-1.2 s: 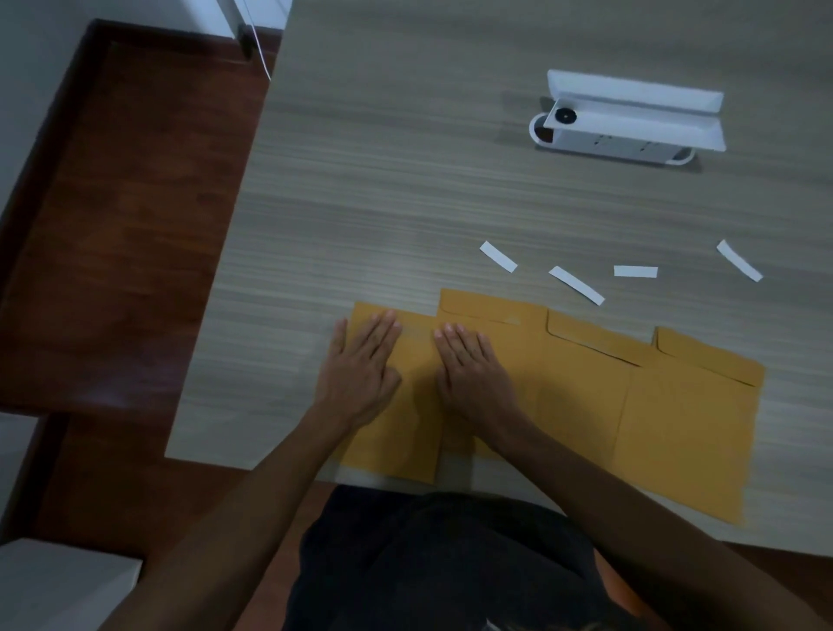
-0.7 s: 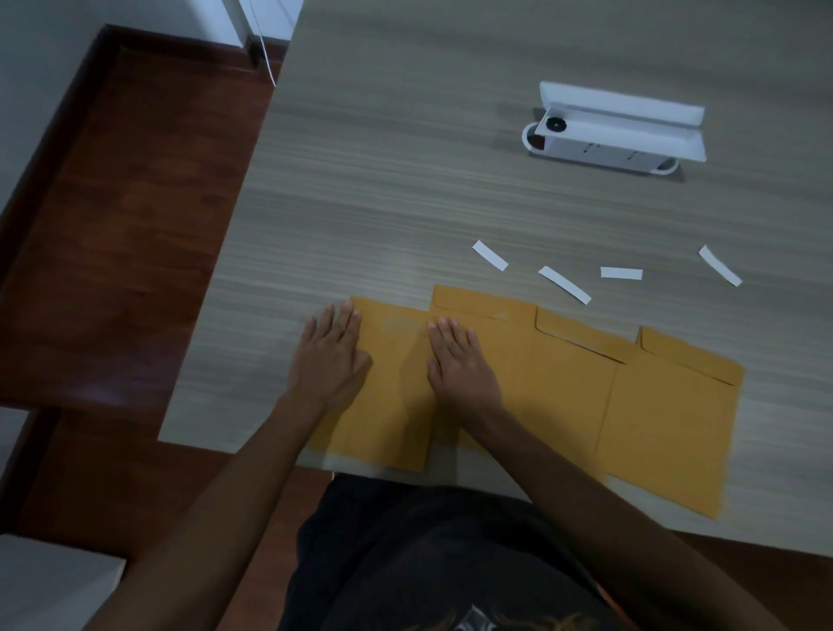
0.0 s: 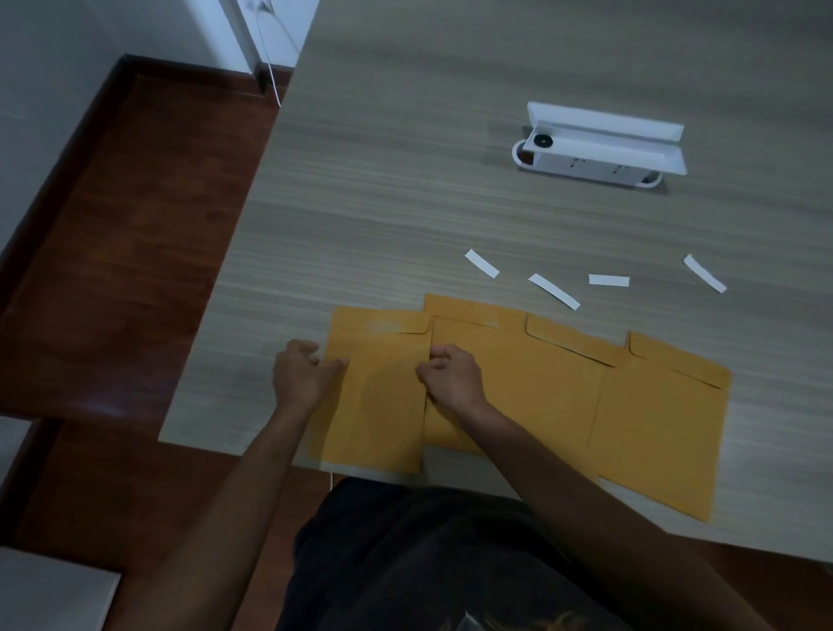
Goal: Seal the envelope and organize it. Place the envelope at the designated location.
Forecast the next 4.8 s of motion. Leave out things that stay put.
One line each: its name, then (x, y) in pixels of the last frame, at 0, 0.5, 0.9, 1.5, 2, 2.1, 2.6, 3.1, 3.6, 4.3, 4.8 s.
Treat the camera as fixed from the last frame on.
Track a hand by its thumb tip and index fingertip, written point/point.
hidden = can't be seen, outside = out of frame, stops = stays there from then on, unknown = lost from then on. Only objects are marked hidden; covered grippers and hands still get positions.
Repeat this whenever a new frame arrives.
yellow envelope: (375, 388) (441, 366) (465, 378) (499, 372) (559, 401) (559, 401) (603, 391) (678, 426) (666, 407) (642, 307) (590, 301)
left hand: (347, 358)/(316, 349) (404, 338)/(391, 326) (442, 354)/(412, 334) (475, 335)/(457, 329) (543, 374)/(507, 364) (548, 376)/(508, 364) (588, 362)/(554, 343) (659, 392)/(614, 385) (660, 388)/(632, 371) (616, 312)/(601, 279) (556, 321)/(547, 289)
right hand: (419, 366)/(422, 357) (493, 340)/(497, 329) (510, 363)/(534, 349) (545, 361)/(553, 368) (602, 398)/(632, 409) (599, 398)/(627, 407) (648, 389)/(665, 399) (722, 420)/(752, 433) (700, 398)/(707, 401) (657, 312)/(680, 296) (602, 323)/(621, 310)

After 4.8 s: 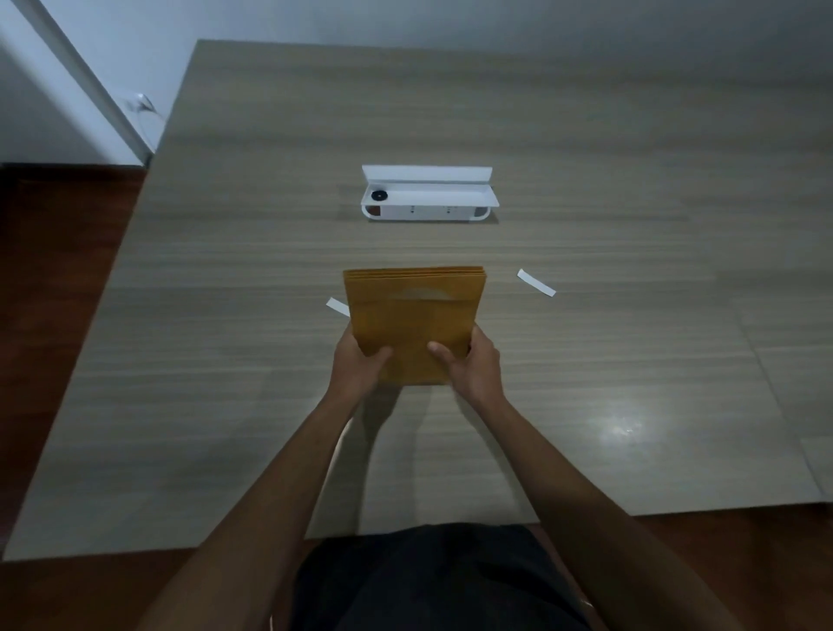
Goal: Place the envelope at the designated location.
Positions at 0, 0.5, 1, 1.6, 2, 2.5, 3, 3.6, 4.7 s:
yellow envelope: (414, 325) (220, 222) outside hidden hidden hidden hidden hidden hidden
left hand: (390, 349)/(380, 321) (207, 268)/(161, 234) outside unknown
right hand: (427, 342)/(448, 328) (251, 240)/(281, 213) outside unknown

